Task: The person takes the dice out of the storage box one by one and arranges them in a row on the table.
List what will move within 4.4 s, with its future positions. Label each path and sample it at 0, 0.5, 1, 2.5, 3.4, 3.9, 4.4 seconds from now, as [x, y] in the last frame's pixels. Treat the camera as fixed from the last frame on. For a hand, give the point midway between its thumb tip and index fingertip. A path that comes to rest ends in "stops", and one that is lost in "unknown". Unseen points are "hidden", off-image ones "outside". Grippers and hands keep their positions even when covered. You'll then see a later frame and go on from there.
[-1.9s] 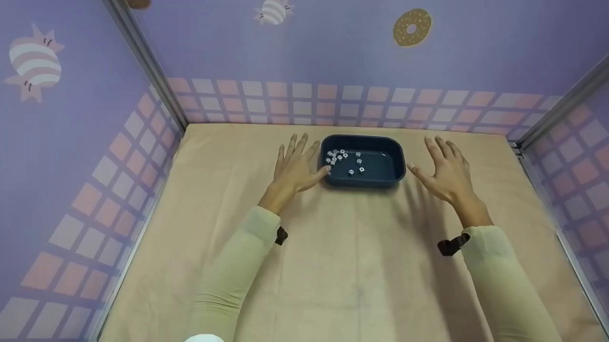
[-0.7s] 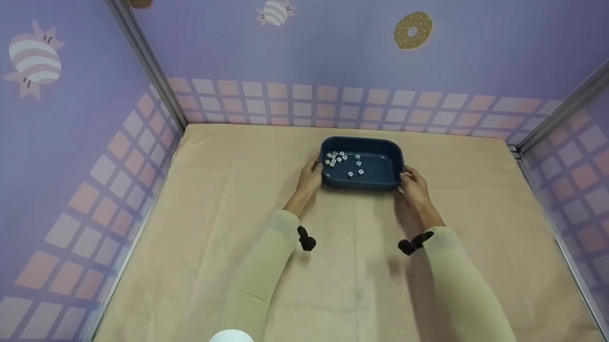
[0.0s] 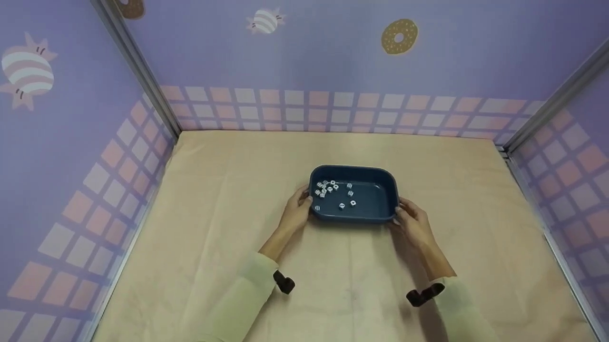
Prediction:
small white die: [353, 202] [353, 202] [353, 202] [348, 198] [350, 201] [350, 189] [318, 217]
left hand: [307, 186] [306, 189] [307, 188] [308, 171] stops
right hand: [393, 197] [391, 200] [392, 199] [349, 195] [348, 197] [346, 186] [315, 214]

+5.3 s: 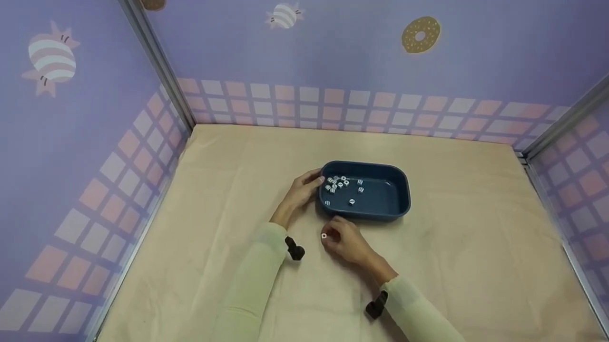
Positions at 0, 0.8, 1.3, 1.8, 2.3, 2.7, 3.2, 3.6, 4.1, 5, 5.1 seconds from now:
right hand: [320, 233] [320, 233] [343, 200] [347, 193] [347, 193] [348, 193] [351, 190] [352, 188] [348, 192] stops

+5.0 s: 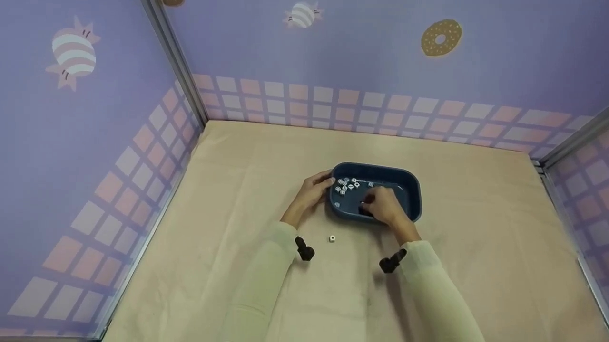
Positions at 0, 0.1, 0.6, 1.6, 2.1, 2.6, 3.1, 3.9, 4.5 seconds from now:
small white die: [362, 203] [363, 200] [354, 205] [337, 239] stops
right hand: [358, 198] [358, 195] [351, 202] [333, 236] [329, 235] [330, 236] [348, 195] [336, 200] [340, 194]

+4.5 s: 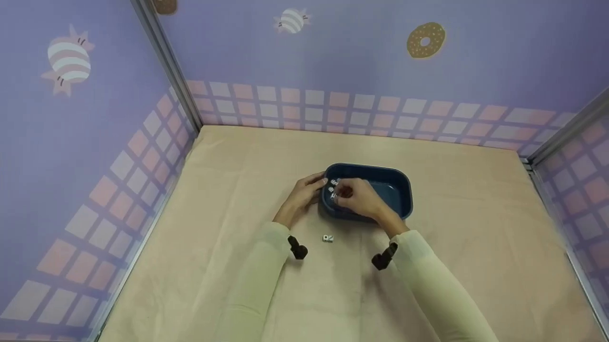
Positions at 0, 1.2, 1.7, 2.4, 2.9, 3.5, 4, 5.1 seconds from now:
small white die: [334, 196] [336, 238] stops
right hand: [332, 194] [333, 236] [330, 235] [330, 236] [352, 213] [363, 183] [362, 186] [357, 193]

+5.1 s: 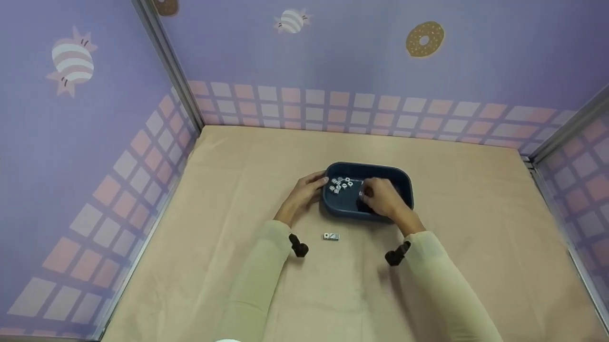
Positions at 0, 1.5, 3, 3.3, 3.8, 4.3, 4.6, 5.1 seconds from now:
small white die: [363, 194] [341, 237] stops
right hand: [357, 191] [334, 235] [357, 177] [360, 175] [358, 181] stops

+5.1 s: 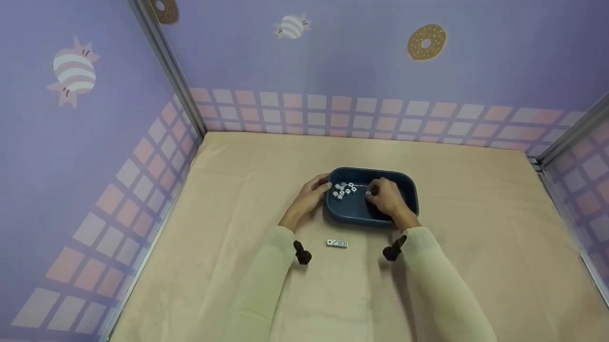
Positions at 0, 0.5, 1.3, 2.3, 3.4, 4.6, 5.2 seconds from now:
small white die: [368, 194] [363, 196] [353, 241] [349, 244] stops
right hand: [363, 190] [357, 193] [349, 240] [342, 241] [341, 242] [353, 198] [341, 183]

